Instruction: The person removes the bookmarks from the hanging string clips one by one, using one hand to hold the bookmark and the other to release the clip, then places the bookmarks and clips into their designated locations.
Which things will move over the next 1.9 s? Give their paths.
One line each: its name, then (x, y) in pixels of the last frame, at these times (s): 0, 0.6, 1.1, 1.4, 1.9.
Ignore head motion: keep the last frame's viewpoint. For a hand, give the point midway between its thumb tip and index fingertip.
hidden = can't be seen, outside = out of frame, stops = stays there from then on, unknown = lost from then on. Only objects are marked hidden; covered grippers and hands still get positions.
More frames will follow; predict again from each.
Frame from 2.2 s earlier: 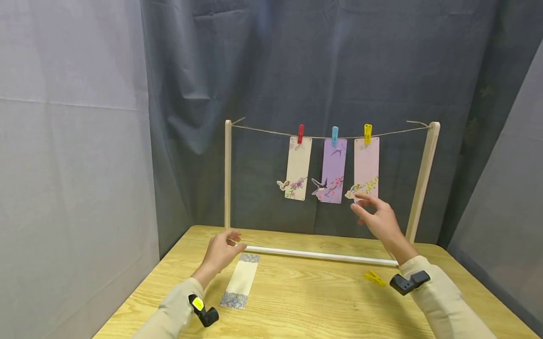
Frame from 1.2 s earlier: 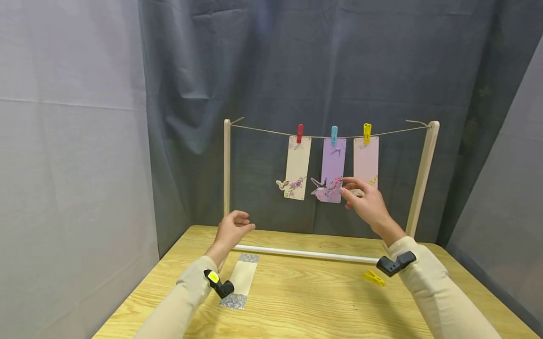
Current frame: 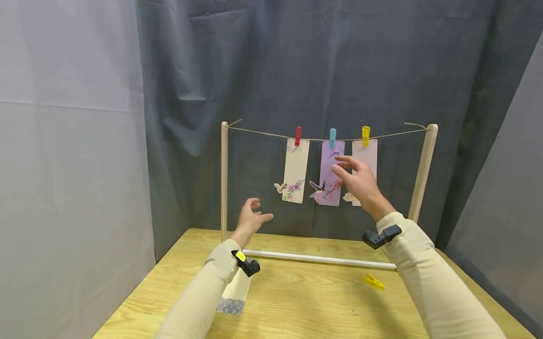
left hand: (274, 206) (282, 200) (288, 199) (290, 196) (296, 199)
right hand: (340, 162) (337, 153) (329, 142) (324, 138) (316, 135)

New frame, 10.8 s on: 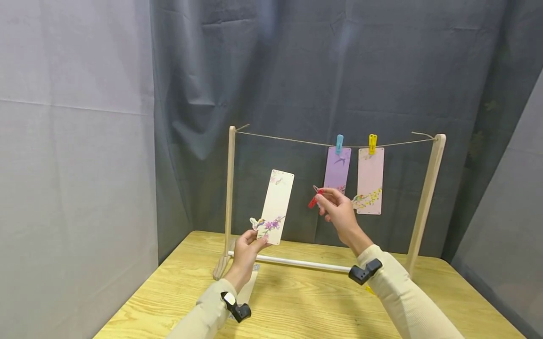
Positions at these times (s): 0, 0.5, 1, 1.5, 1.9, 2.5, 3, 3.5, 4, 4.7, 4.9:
cream bookmark with purple flowers and bird: (276, 207) (272, 213) (270, 217) (267, 223) (260, 226) (258, 237) (255, 246) (251, 252) (249, 255) (243, 272) (241, 272)
red clothespin: (316, 199) (319, 206) (321, 217) (325, 223) (323, 227) (327, 234) (333, 241) (341, 253) (354, 266) (361, 286) (365, 291)
left hand: (274, 234) (271, 240) (267, 245) (264, 250) (257, 253) (254, 263) (250, 271) (245, 277) (243, 283) (235, 287) (231, 284)
right hand: (324, 193) (328, 199) (328, 209) (333, 215) (330, 219) (334, 226) (339, 233) (347, 245) (358, 257) (362, 275) (364, 281)

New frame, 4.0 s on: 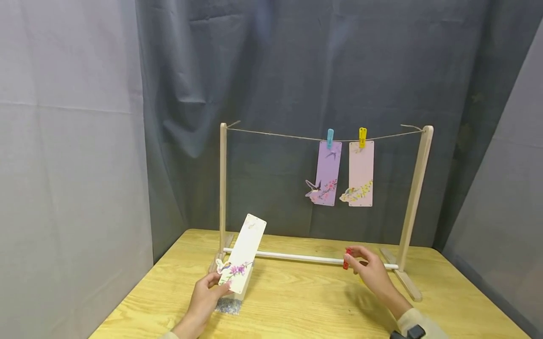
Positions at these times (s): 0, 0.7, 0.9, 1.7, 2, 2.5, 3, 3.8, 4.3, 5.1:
cream bookmark with purple flowers and bird: (243, 251) (238, 268) (236, 268) (238, 273) (237, 276) (235, 279) (235, 286) stops
red clothespin: (347, 259) (354, 278) (359, 283) (367, 284) stops
left hand: (238, 279) (230, 283) (226, 280) (229, 282) (229, 284) (229, 287) (232, 289) (230, 295) stops
right hand: (351, 249) (355, 268) (358, 273) (366, 279) (367, 280) (367, 281) stops

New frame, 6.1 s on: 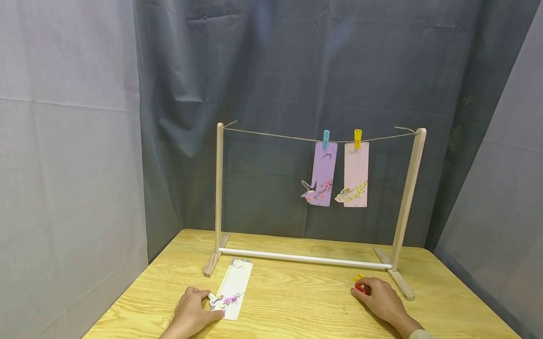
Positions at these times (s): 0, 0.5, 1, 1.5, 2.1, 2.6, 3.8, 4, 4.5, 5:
left hand: (227, 298) (227, 299) (227, 299) (227, 298) (228, 297) (227, 295) (235, 274) (236, 268) (244, 255) (250, 243)
right hand: (358, 285) (358, 285) (358, 285) (358, 285) (358, 285) (360, 279) (363, 260) (366, 254) (372, 232) (372, 212)

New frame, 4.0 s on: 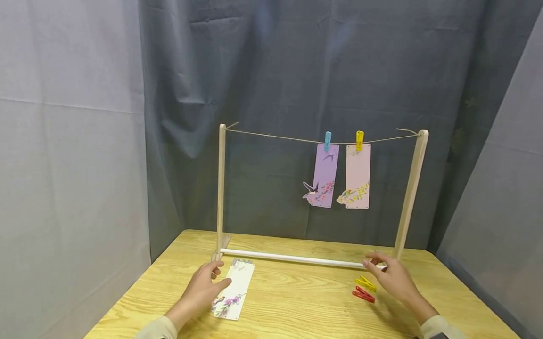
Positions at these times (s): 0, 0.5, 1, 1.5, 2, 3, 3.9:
left hand: (237, 269) (245, 256) (251, 244) (259, 236) (273, 220) (291, 201) (312, 196)
right hand: (368, 256) (373, 233) (374, 213) (370, 202) (368, 190) (363, 167) (353, 153)

